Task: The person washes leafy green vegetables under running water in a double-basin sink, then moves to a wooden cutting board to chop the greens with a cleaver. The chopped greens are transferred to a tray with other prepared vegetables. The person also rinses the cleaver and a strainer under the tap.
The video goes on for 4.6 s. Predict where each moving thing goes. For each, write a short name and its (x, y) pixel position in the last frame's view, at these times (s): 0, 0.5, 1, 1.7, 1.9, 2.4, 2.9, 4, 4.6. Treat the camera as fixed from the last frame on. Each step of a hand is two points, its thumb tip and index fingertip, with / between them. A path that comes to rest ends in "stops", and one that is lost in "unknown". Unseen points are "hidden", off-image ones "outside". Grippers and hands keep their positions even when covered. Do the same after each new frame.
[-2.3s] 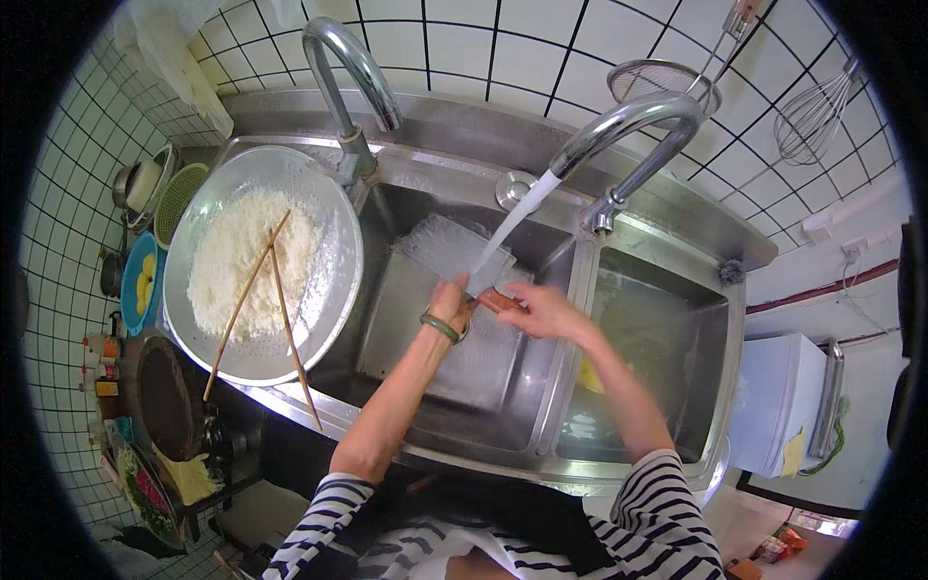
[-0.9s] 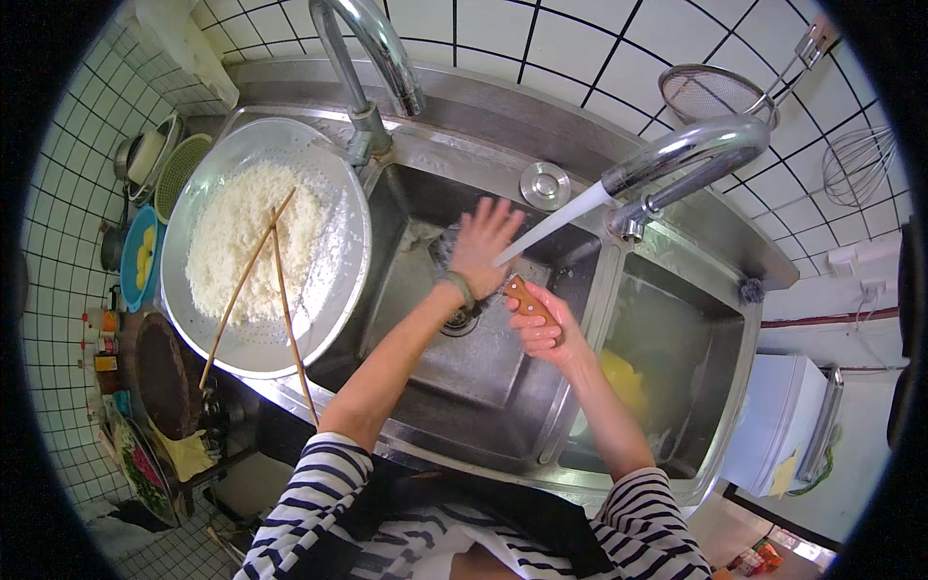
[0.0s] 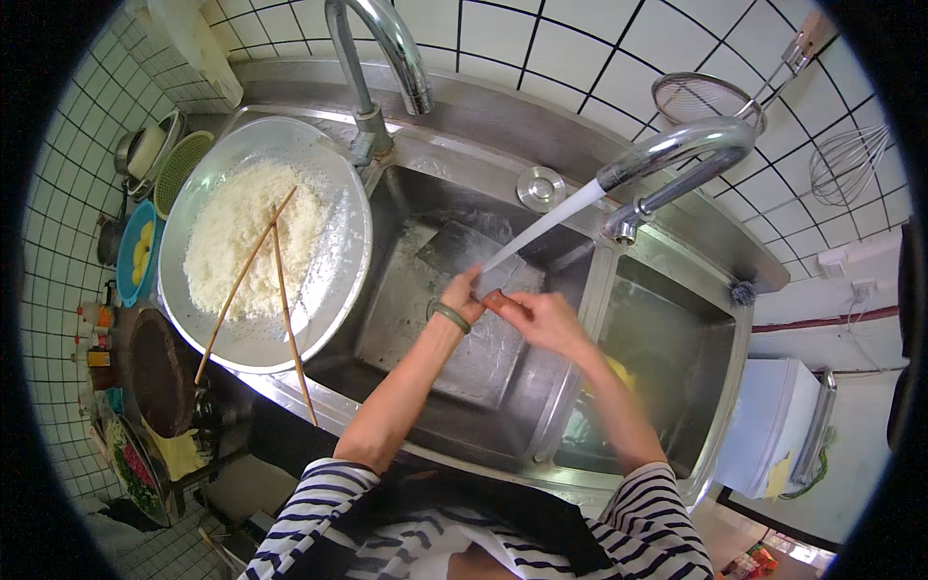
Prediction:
cleaver with wooden handle: (473, 267) (490, 345) (477, 365) (201, 326) (195, 285) (176, 296) hidden hidden hidden
left hand: (474, 264)/(483, 264) (512, 320)/(517, 321) (562, 350)/(559, 323) (240, 448)/(239, 432) (231, 482)/(225, 476) (307, 561)/(311, 563) outside outside outside
right hand: (518, 303)/(522, 300) (646, 220)/(639, 242) (531, 405)/(545, 368) (274, 397)/(268, 345) (181, 358)/(162, 324) (183, 333)/(170, 331) (200, 544)/(201, 547) outside outside

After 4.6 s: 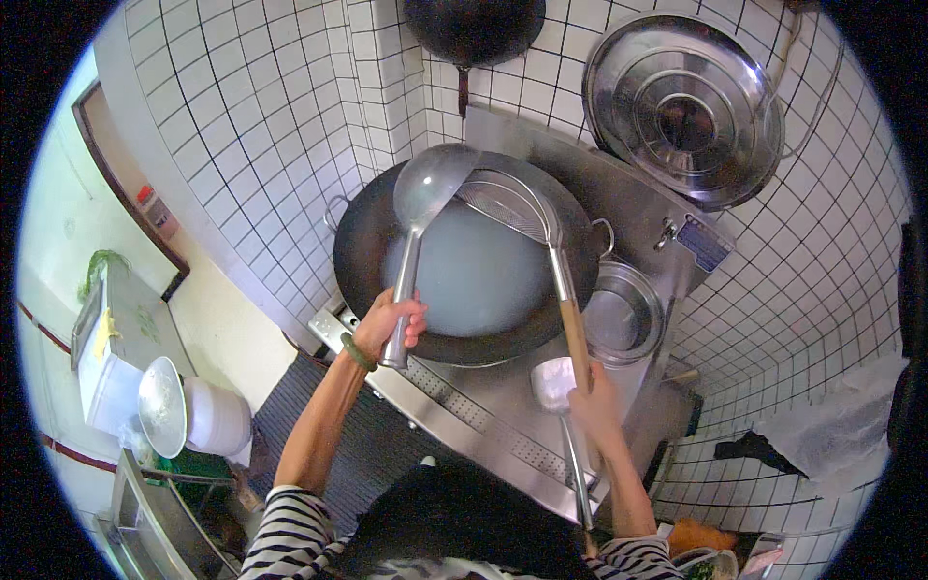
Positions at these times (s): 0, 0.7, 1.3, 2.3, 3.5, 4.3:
large mesh strainer with wooden handle: (545, 244) (703, 272) (725, 361) (326, 275) hidden hidden
steel ladle: (422, 215) (556, 245) (615, 314) hidden hidden hidden
left hand: (424, 307)/(416, 302) (535, 346)/(535, 343) (619, 344)/(613, 349) (438, 399)/(455, 399) unknown
right hand: (575, 390)/(584, 368) (641, 430)/(645, 413) (671, 500)/(669, 478) (440, 425)/(417, 426) outside outside

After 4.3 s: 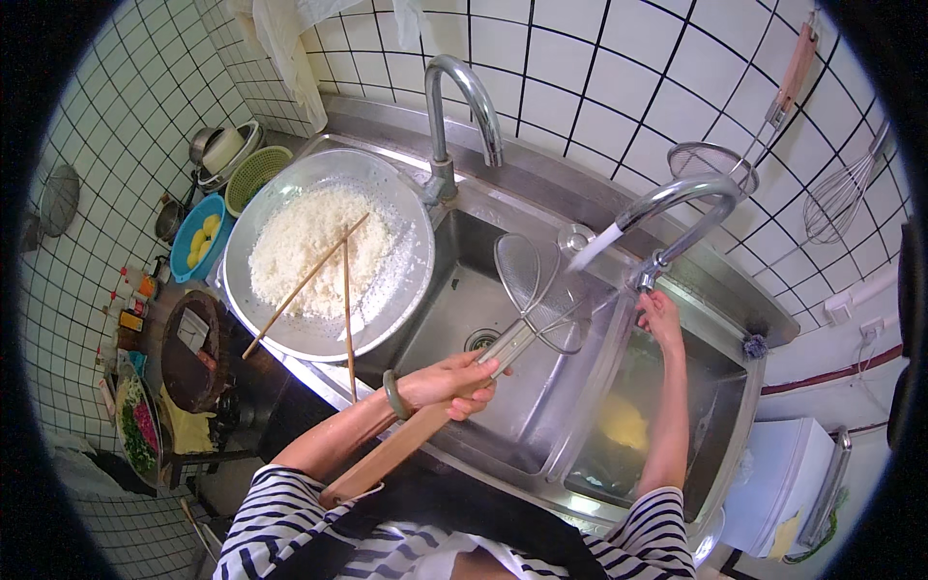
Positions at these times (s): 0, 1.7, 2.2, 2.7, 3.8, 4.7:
large mesh strainer with wooden handle: (519, 328) (509, 309) (524, 315) (510, 297) (525, 328) (594, 83)
left hand: (496, 358)/(510, 376) (473, 376)/(472, 375) (474, 374)/(481, 379) (486, 323)/(480, 334) (539, 289)/(552, 292) (612, 42)/(592, 32)
right hand: (643, 293)/(641, 301) (587, 247)/(584, 239) (501, 253)/(526, 224) (633, 303)/(632, 305) (613, 309)/(593, 295) unknown

